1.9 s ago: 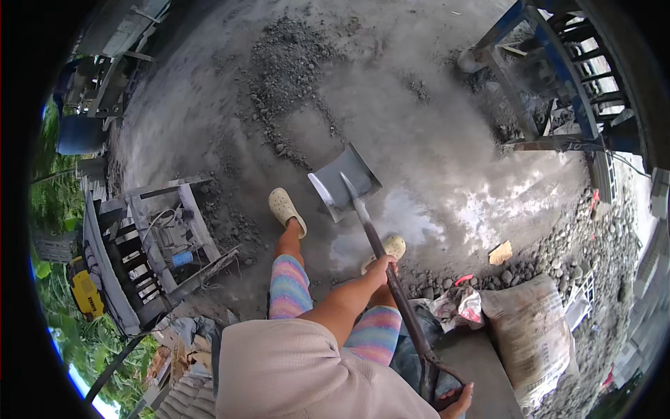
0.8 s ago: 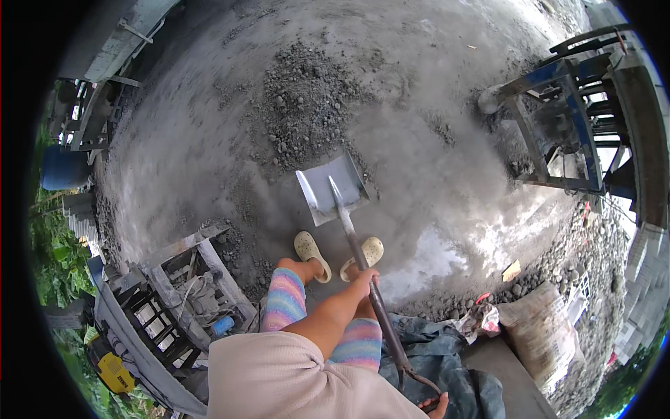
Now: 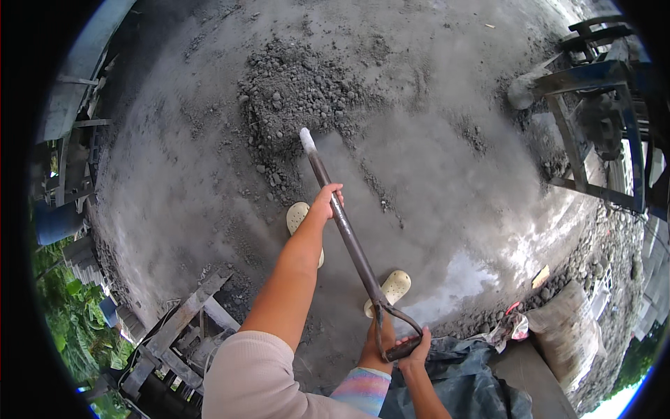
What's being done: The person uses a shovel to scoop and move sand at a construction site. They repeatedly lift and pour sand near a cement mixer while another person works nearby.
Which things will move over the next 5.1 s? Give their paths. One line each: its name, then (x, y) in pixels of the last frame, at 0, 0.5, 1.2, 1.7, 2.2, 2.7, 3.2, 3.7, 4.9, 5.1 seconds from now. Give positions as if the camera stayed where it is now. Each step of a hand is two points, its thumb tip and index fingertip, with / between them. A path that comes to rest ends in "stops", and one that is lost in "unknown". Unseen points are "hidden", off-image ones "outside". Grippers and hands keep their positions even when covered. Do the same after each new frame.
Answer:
metal shovel with dark D-handle: (339, 215) (374, 250) (411, 272) hidden (307, 146) (377, 294) (298, 355) outside hidden hidden
left hand: (342, 188)/(337, 192) (390, 251)/(385, 254) (445, 300)/(435, 301) unknown
right hand: (429, 328)/(415, 338) (471, 371)/(458, 379) (465, 338)/(449, 346) unknown

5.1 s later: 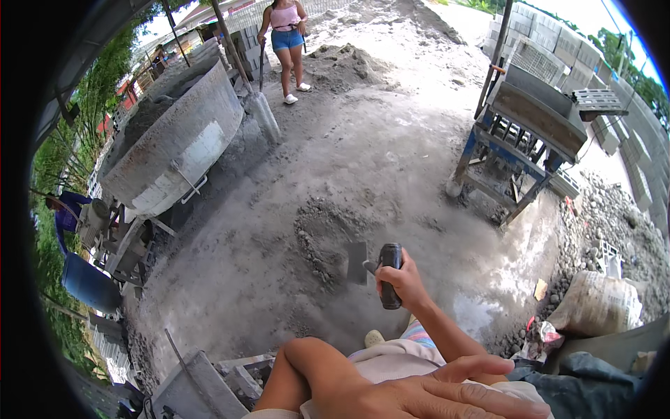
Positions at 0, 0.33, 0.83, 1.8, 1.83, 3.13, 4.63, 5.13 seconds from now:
metal shovel with dark D-handle: (374, 269) (378, 270) (361, 271) (369, 278) (368, 276) (384, 202) (369, 226) (360, 242)
left hand: outside outside/(488, 401) (507, 414)/outside (384, 244)/(392, 247) (375, 235)/(378, 234) (356, 257)/(366, 269) (355, 229)/(364, 235) (352, 253)/(360, 258)
right hand: (380, 273)/(384, 259) (375, 271)/(383, 260) (351, 282)/(360, 269) (363, 286)/(372, 273) (364, 283)/(373, 271) (401, 204)/(400, 197) (507, 229)/(502, 230) (472, 210)/(474, 217)

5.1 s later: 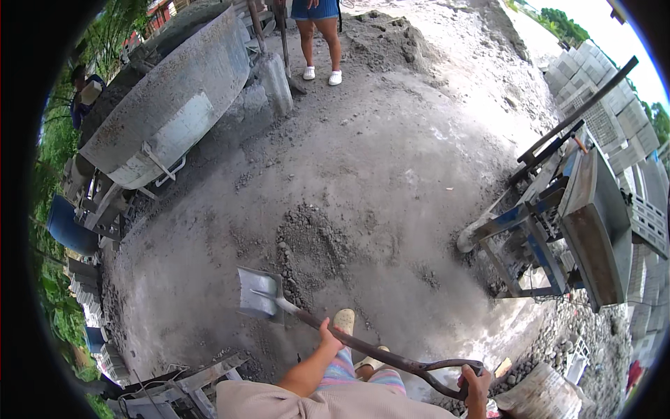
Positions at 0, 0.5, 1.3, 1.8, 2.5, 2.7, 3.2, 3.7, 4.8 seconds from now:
metal shovel with dark D-handle: (333, 332) (331, 355) (364, 402) (367, 410) (369, 377) (370, 382) (360, 384) (332, 342) (361, 338)
left hand: (325, 318)/(332, 328) (324, 338)/(324, 345) (358, 386)/(349, 381) outside/(161, 412) (370, 364)/(370, 370) (379, 380)/(378, 385) (375, 390)/(373, 394) (338, 335)/(334, 338) (370, 337)/(366, 340)
right hand: (466, 368)/(464, 371) (460, 395)/(450, 403) (453, 409)/(452, 415) (434, 407)/(434, 400) outside outside outside (384, 416)/outside (419, 414)/outside

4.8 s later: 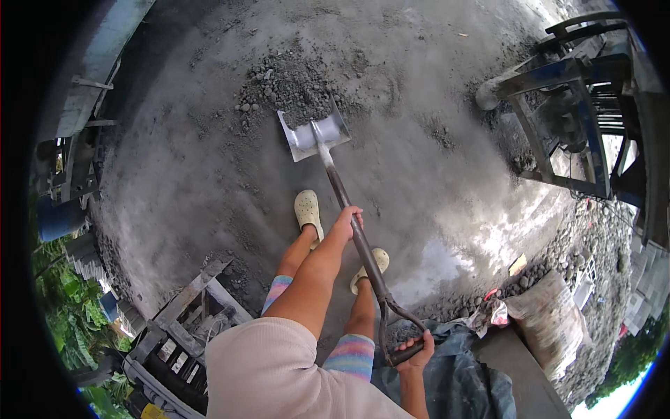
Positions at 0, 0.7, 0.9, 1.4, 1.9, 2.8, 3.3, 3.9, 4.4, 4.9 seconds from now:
metal shovel with dark D-handle: (350, 215) (359, 258) (344, 230) (361, 220) (465, 178) (426, 128) (365, 123) (369, 131) hidden (340, 78)
left hand: (363, 211)/(358, 216) (375, 266)/(372, 271) (360, 231)/(354, 236) (384, 227)/(380, 232) (475, 179)/(475, 185) (439, 120)/(440, 127) (380, 122)/(378, 126) (411, 150)/(408, 155) unknown
right hand: (431, 335)/(421, 343) (449, 377)/(438, 386) (436, 353)/(425, 361) (494, 360)/(476, 373) (590, 254)/(583, 269) (585, 157)/(583, 174) (498, 169)/(493, 180) (504, 200)/(487, 221) outside (577, 195)/(557, 215)

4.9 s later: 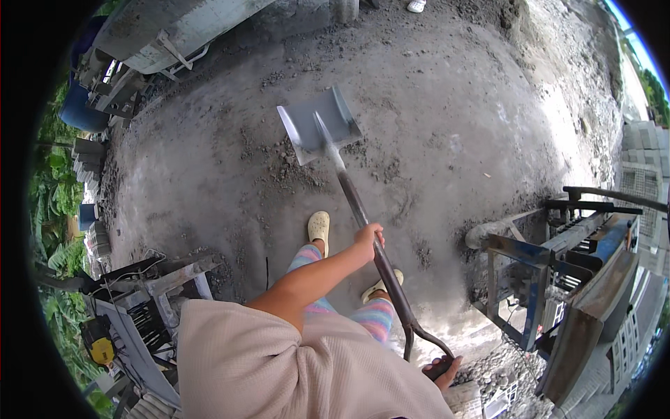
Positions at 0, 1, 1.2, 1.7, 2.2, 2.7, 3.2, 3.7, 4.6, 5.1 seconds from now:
metal shovel with dark D-handle: (366, 230) (339, 250) (341, 246) (363, 260) (327, 175) (344, 191) (358, 262) (275, 34) (341, 244) (297, 145)
left hand: (381, 230)/(378, 233) (346, 246)/(343, 249) (349, 248)/(346, 250) (376, 269)/(373, 272) (333, 169)/(330, 172) (355, 197)/(352, 199) (376, 275)/(371, 277) (301, 6)/(289, 13) (365, 180)/(377, 187) unknown
right hand: (464, 360)/(445, 364) (415, 338)/(407, 343) (415, 343)/(405, 349) (450, 361)/(434, 361) (388, 249)/(379, 255) (411, 299)/(398, 303) (409, 338)/(398, 340) (451, 272)/(435, 278) (352, 297)/(376, 291) (288, 146)/(310, 123)

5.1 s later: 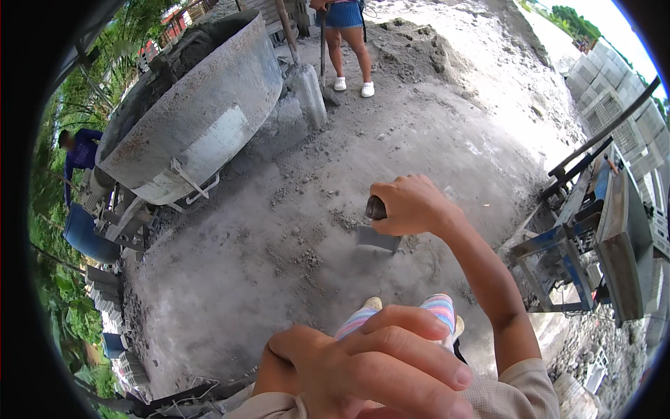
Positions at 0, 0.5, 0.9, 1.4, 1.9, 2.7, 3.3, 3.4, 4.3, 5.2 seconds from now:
metal shovel with dark D-handle: (385, 223) (379, 214) (385, 210) (387, 206) (456, 176) (417, 192) (448, 146) (454, 138) (500, 73) (500, 48)
left hand: outside outside (476, 328)/(465, 337) outside/(450, 395) (437, 216)/(446, 226) (414, 189)/(415, 189) (447, 144)/(447, 146) (454, 133)/(454, 136) (483, 91)/(484, 91) (486, 60)/(488, 61)
right hand: (382, 225)/(386, 207) (372, 199)/(377, 181) (369, 196)/(377, 182) (366, 193)/(373, 179) (449, 164)/(449, 154) (616, 108)/(596, 75) (582, 60)/(564, 43) (580, 55)/(564, 43) (523, 55)/(521, 52) (520, 41)/(519, 40)

